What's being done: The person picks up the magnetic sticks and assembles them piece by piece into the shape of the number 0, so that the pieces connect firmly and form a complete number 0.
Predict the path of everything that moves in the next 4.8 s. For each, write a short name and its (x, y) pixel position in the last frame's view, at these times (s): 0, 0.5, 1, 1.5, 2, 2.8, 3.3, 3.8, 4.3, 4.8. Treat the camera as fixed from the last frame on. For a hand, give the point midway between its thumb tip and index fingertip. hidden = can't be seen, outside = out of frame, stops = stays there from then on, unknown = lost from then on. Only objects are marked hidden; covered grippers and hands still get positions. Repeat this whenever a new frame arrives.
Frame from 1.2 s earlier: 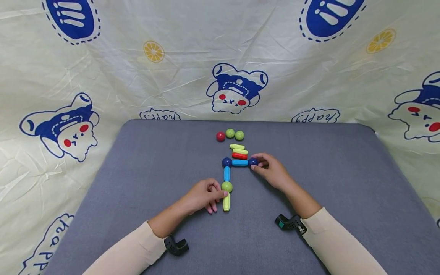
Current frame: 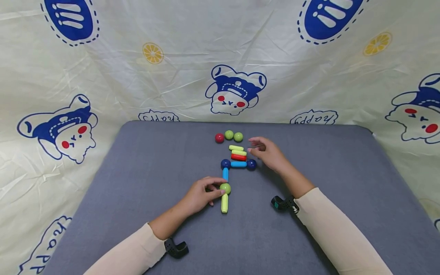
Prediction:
green magnetic ball: (238, 137) (238, 137) (238, 137) (240, 136) (239, 141) (236, 180) (228, 203) (224, 217) stops
right hand: (256, 145) (250, 136) (246, 136) (247, 135) (246, 142) (243, 180) (235, 202) (231, 215) stops

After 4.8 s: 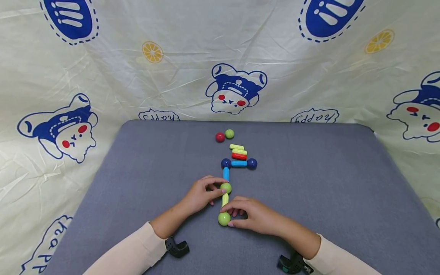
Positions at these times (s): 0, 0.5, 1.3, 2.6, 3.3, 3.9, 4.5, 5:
red magnetic stick: (239, 157) (239, 157) (239, 157) (238, 156) (238, 156) (237, 153) (240, 175) (236, 203)
right hand: (232, 216) (232, 216) (240, 197) (248, 155) (247, 156) (247, 153) (249, 175) (245, 202)

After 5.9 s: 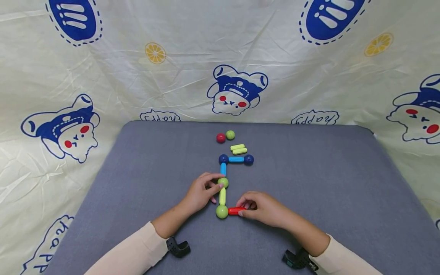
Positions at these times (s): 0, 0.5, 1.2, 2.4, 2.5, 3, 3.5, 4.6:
green magnetic ball: (230, 134) (230, 134) (230, 134) (230, 134) (230, 134) (230, 134) (231, 134) (238, 140)
right hand: (245, 210) (245, 210) (247, 199) (251, 143) (250, 141) (241, 136) (237, 135) (244, 139)

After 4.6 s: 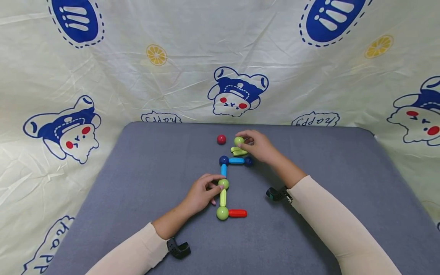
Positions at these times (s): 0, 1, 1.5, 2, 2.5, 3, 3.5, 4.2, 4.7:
green magnetic ball: (239, 141) (248, 198) (250, 208) (252, 211) stops
left hand: (233, 182) (233, 181) (233, 182) (230, 185) (234, 210) stops
right hand: (245, 141) (253, 197) (255, 207) (257, 210) (257, 210) (258, 210) (257, 211) (261, 200) (261, 166)

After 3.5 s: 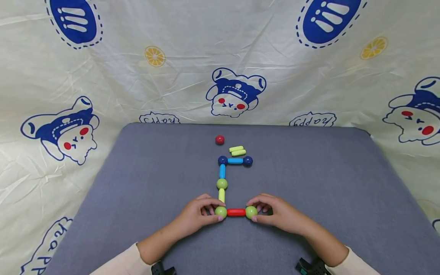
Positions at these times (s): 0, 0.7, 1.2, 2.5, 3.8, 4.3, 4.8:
yellow-green magnetic stick: (239, 153) (239, 153) (239, 153) (237, 153) (243, 157) (246, 182) (249, 195)
right hand: (256, 211) (259, 199) (259, 166) (245, 152) (251, 157) (253, 178) (255, 190)

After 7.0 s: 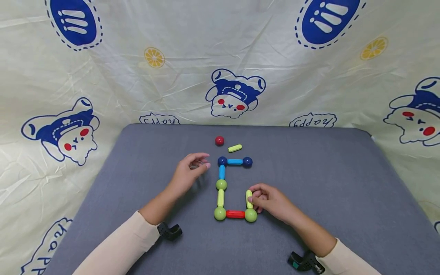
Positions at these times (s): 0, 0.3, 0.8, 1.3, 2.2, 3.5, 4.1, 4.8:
red magnetic ball: (219, 141) (219, 141) (220, 141) (220, 140) (229, 137) (248, 183) stops
left hand: (218, 161) (220, 147) (224, 139) (228, 138) (237, 138) (256, 182) (257, 184) (254, 177)

